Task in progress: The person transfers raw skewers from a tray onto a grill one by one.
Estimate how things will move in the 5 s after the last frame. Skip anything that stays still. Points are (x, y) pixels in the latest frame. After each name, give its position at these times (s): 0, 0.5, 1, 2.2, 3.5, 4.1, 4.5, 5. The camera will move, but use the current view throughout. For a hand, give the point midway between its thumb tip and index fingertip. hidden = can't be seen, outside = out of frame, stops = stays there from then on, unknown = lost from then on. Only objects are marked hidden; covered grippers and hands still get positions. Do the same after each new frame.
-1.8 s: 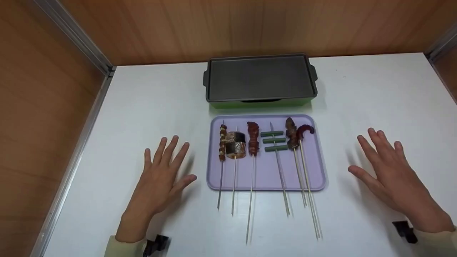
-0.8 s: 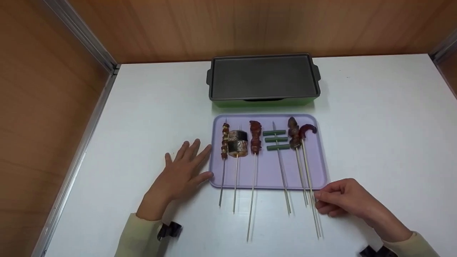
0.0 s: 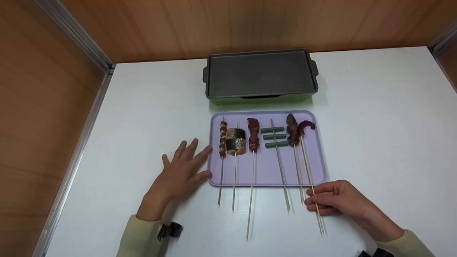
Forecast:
curved red octopus tentacle skewer: (305, 151) (306, 152) (310, 151) (308, 121) (299, 86) (298, 82) stops
right hand: (306, 197) (309, 199) (315, 199) (310, 169) (298, 122) (296, 114) stops

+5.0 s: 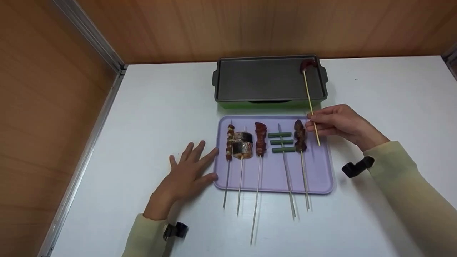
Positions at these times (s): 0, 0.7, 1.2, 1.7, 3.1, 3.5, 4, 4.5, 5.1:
right hand: (304, 119) (312, 126) (322, 151) (320, 176) (297, 179) (299, 177) (302, 179) (307, 182) (307, 181)

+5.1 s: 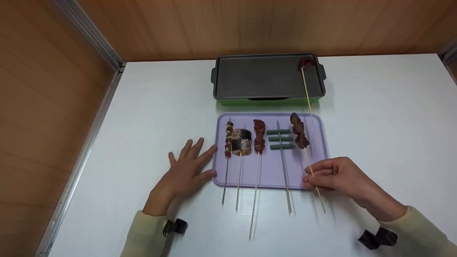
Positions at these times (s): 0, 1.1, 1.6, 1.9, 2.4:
brown meat skewer: (303, 143) (304, 121) (302, 108) (302, 101) (301, 89)
right hand: (305, 177) (302, 153) (299, 139) (298, 130) (296, 114)

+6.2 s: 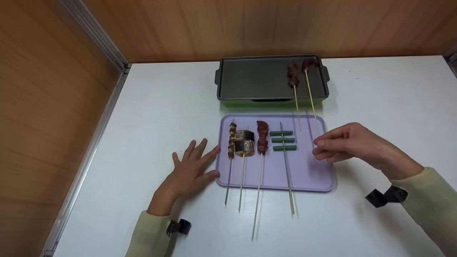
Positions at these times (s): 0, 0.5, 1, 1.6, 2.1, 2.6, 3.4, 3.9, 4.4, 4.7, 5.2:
green vegetable skewer: (284, 148) (284, 148) (284, 148) (284, 148) (285, 148) (285, 146) (281, 143) (281, 131) (281, 112) (280, 102) (279, 91)
right hand: (312, 146) (303, 168) (292, 174) (282, 177) (282, 178) (283, 178) (282, 178) (281, 166) (281, 144) (279, 133) (276, 119)

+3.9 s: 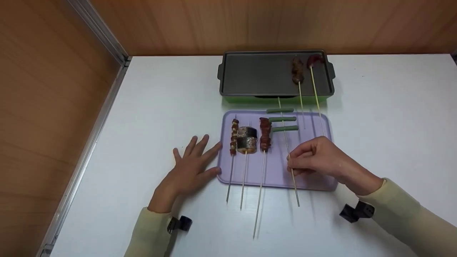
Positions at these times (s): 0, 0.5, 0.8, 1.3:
green vegetable skewer: (285, 128) (286, 109) (285, 99) (283, 87)
right hand: (285, 164) (285, 142) (283, 131) (280, 116)

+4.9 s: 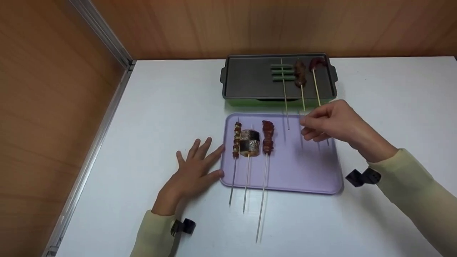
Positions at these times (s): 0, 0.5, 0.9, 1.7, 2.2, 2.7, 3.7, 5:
red meat skewer: (268, 151) (268, 151) (268, 151) (268, 151) (267, 150) (271, 150) (271, 138) (268, 94)
right hand: (297, 125) (288, 170) (279, 170) (260, 177) (259, 178) (267, 178) (270, 169) (264, 115)

